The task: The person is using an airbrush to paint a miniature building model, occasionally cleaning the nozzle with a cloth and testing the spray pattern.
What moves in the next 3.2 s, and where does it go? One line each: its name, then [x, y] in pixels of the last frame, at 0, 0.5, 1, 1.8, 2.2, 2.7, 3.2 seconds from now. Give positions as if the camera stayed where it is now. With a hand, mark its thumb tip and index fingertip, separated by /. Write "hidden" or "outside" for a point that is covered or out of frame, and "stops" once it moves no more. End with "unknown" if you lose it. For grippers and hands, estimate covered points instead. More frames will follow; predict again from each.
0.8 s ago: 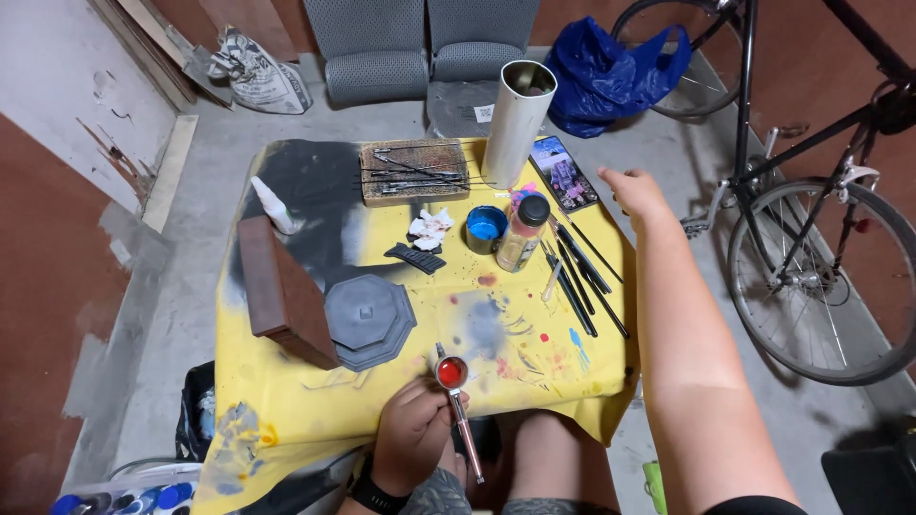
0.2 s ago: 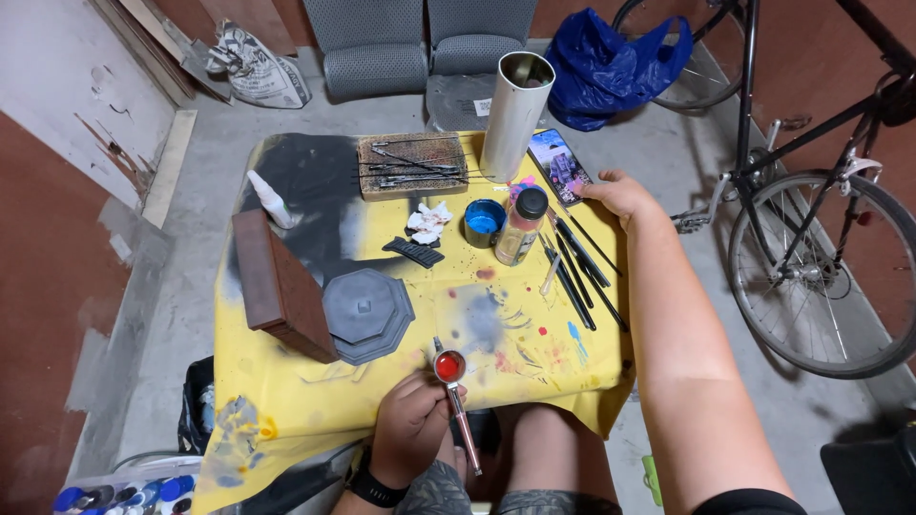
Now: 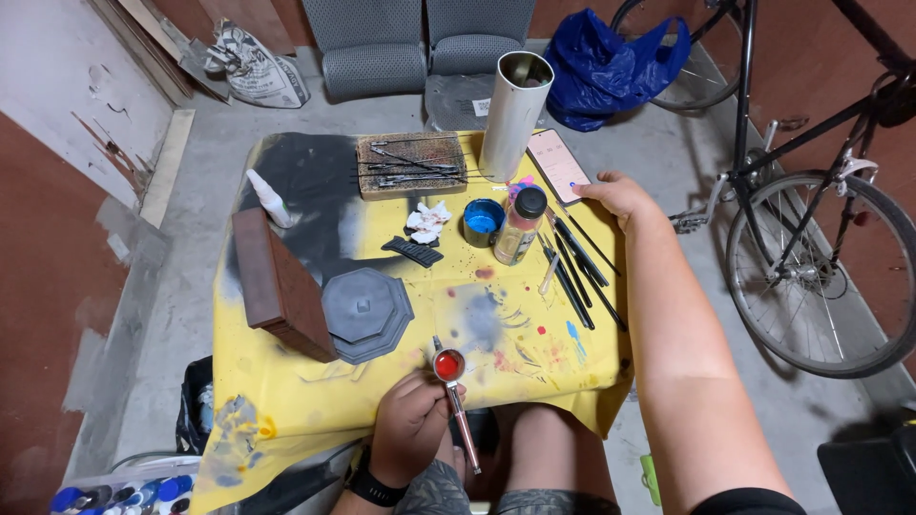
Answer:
silver airbrush with red paint cup: [454, 393] [453, 394] [454, 396] [505, 425] [508, 430] [532, 453] [552, 464]
left hand: [449, 393]/[461, 394] [451, 394]/[461, 394] [449, 394]/[460, 398] [486, 425]/[479, 441] [486, 457]/[480, 453] [293, 345]/[212, 305] [244, 303]/[227, 271]
right hand: [573, 188]/[600, 179] [578, 182]/[597, 170] [608, 173]/[612, 168] [496, 447]/[498, 410] [506, 452]/[489, 424] [527, 474]/[506, 453] [549, 486]/[527, 465]

